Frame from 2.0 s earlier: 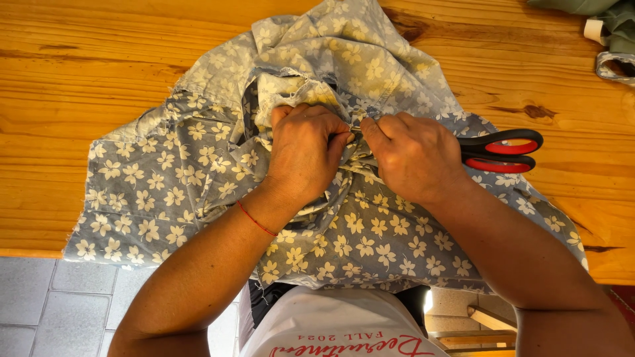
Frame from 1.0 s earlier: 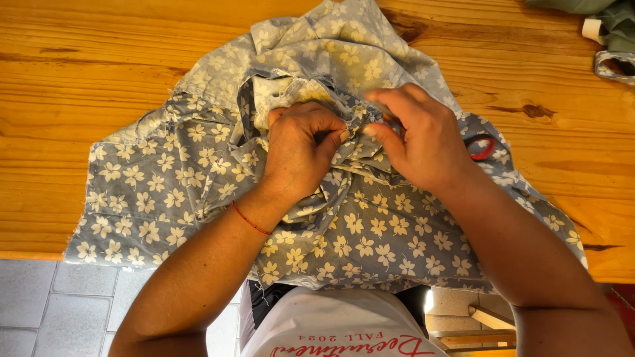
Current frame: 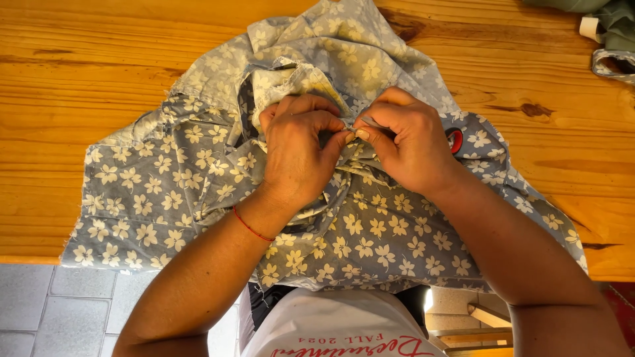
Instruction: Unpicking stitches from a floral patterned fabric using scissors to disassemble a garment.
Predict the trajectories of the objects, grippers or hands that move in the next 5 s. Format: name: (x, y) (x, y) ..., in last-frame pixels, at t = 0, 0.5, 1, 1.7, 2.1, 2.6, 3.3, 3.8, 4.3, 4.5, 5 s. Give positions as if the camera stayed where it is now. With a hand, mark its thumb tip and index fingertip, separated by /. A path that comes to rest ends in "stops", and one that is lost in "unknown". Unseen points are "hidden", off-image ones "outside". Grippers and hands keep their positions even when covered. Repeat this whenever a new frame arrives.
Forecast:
scissors with red and black handles: (452, 141) (463, 146) (474, 154) (458, 142) (468, 141) (415, 117) (424, 106) (425, 108) (424, 110) (439, 106) (464, 149)
gray-blue floral garment: (337, 177) (336, 178) (336, 178) (338, 179) (339, 178) (329, 173) (315, 178) (321, 187) (329, 186) (328, 189) (326, 184)
left hand: (351, 134)/(343, 134) (347, 134)/(344, 136) (346, 133)/(340, 137) (349, 135)/(343, 138) (331, 125)/(335, 101) (262, 142)/(273, 127) (347, 261)/(344, 272) (302, 138)/(304, 134) (262, 63)/(240, 104) (260, 52)/(258, 62) (197, 45)/(218, 35)
right hand: (363, 123)/(358, 128) (363, 118)/(369, 97) (364, 131)/(373, 133) (363, 129)/(361, 128) (377, 114)/(376, 117) (390, 112)/(385, 109) (405, 97)/(395, 99) (410, 101)/(395, 104) (404, 105)/(408, 110) (419, 95)/(424, 113) (354, 154)/(363, 107)

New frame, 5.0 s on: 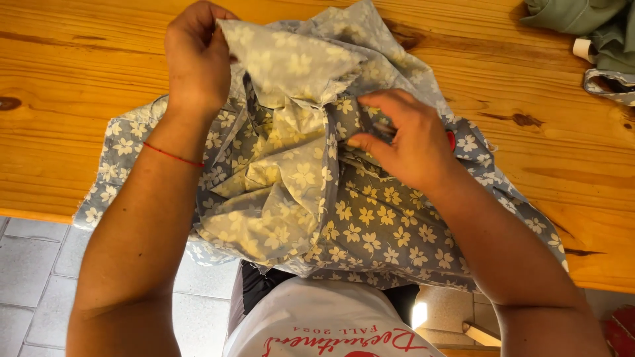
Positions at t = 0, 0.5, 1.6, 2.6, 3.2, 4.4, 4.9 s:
scissors with red and black handles: (449, 141) (400, 118) (499, 57) (504, 134) (622, 73) hidden (412, 152)
gray-blue floral garment: (322, 169) (320, 170) (319, 167) (331, 163) (339, 142) (303, 175) (282, 204)
left hand: (218, 35)/(237, 26) (228, 55)/(207, 19) (230, 104)/(224, 93) (208, 56)/(204, 40) outside (31, 119)/(25, 69) (153, 171)/(160, 178)
right hand: (350, 141)/(360, 98) (386, 111)/(389, 117) (496, 54)/(473, 46) (459, 104)/(467, 58) (551, 24)/outside (530, 43)/(494, 11) (402, 148)/(393, 134)

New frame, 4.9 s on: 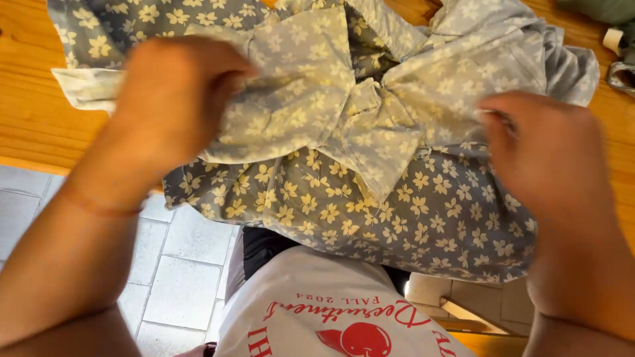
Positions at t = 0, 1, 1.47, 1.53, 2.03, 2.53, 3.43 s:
scissors with red and black handles: (501, 121) (508, 104) (447, 71) (445, 66) (458, 32) outside outside
gray-blue floral garment: (357, 144) (353, 137) (338, 137) (336, 140) (356, 151) (359, 150) (394, 165)
long pale floral fabric panel: hidden (259, 77) (220, 78) (220, 75) (177, 111) (175, 115) (182, 92)
left hand: (236, 73)/(244, 83) (244, 84)/(235, 61) (151, 104)/(150, 103) (140, 93)/(136, 95) (176, 209)/(190, 176) (57, 126)/(32, 62) outside
right hand: (493, 114)/(484, 98) (423, 52)/(425, 13) (335, 45)/(355, 18) (346, 33)/(354, 30) (381, 17)/(385, 17) outside outside

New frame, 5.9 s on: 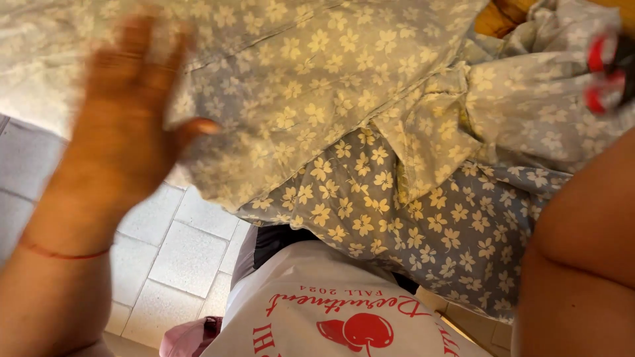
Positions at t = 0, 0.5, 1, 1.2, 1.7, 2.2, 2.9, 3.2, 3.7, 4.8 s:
scissors with red and black handles: (611, 72) (571, 153) (577, 151) (620, 166) (598, 175) (589, 177) (583, 166) (579, 161) (530, 173) (480, 140)
gray-blue floral garment: (432, 188) (456, 198) (470, 204) (476, 206) (479, 208) (473, 205) (485, 212) (502, 209) (465, 225) (493, 237)
long pale floral fabric panel: (238, 79) (221, 57) (251, 56) (255, 61) (273, 66) (272, 57) (277, 66) (277, 66) (242, 77) (285, 89)
left hand: (219, 129)/(187, 33) (399, 94)/(418, 33) (394, 116)/(408, 102) (390, 92)/(406, 91) (440, 129)/(444, 118) (410, 69)/(406, 82) (453, 109)/(468, 120) (424, 237)/(465, 228) (342, 120)/(366, 125) (420, 114)/(422, 119)
right hand: outside (489, 83)/(494, 70) (472, 124)/(457, 130) (525, 122)/(497, 129) (501, 100)/(499, 109) (489, 99)/(507, 122) (517, 88)/(509, 80) (486, 96)/(486, 91) (414, 142)/(422, 138) (429, 130)/(445, 112)

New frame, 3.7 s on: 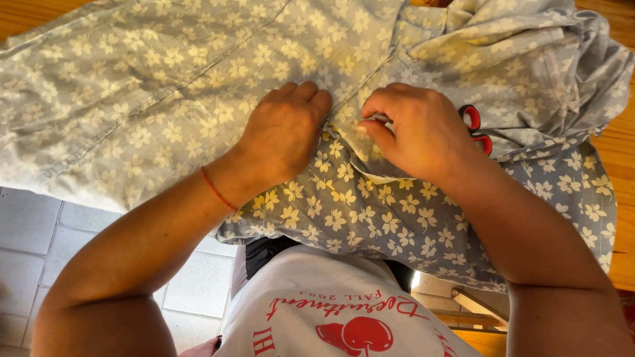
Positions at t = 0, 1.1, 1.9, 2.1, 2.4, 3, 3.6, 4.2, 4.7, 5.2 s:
scissors with red and black handles: (472, 130) (410, 109) (470, 124) (470, 127) (454, 133) (458, 129) (464, 125) (464, 124) (524, 105) (508, 116)
gray-blue floral garment: (427, 193) (445, 197) (436, 193) (442, 203) (441, 213) (429, 208) (430, 195) (429, 195) (425, 171) (438, 182)
long pale floral fabric panel: (179, 99) (204, 99) (209, 96) (208, 95) (215, 94) (216, 96) (220, 96) (221, 94) (199, 85) (213, 90)
left hand: (292, 119)/(315, 119) (352, 97)/(356, 101) (363, 111)/(362, 111) (349, 111)/(356, 112) (338, 110)/(347, 111) (350, 112)/(353, 117) (354, 122)/(359, 122) (358, 114)/(360, 124) (294, 91)/(302, 109) (345, 100)/(351, 92)
right hand: (360, 125)/(367, 120) (363, 110)/(370, 89) (378, 95)/(374, 97) (376, 119)/(371, 121) (360, 144)/(363, 148) (352, 132)/(367, 116) (371, 110)/(373, 113) (363, 117)/(370, 119) (440, 88)/(426, 99) (396, 106)/(406, 86)

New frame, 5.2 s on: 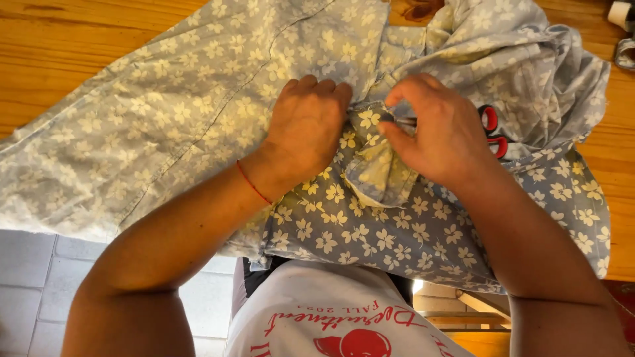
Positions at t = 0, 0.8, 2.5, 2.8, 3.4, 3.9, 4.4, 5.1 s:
scissors with red and black handles: (489, 132) (549, 116) hidden hidden (508, 12) outside outside hidden
gray-blue floral garment: (427, 198) (414, 178) (358, 158) stops
long pale floral fabric panel: (193, 124) (170, 120) hidden (137, 34) (132, 54) (145, 46) (138, 34) (150, 32)
left hand: (329, 121)/(334, 113) (256, 74)/(267, 94) unknown
right hand: (379, 126)/(388, 105) (454, 62)/(452, 73) unknown

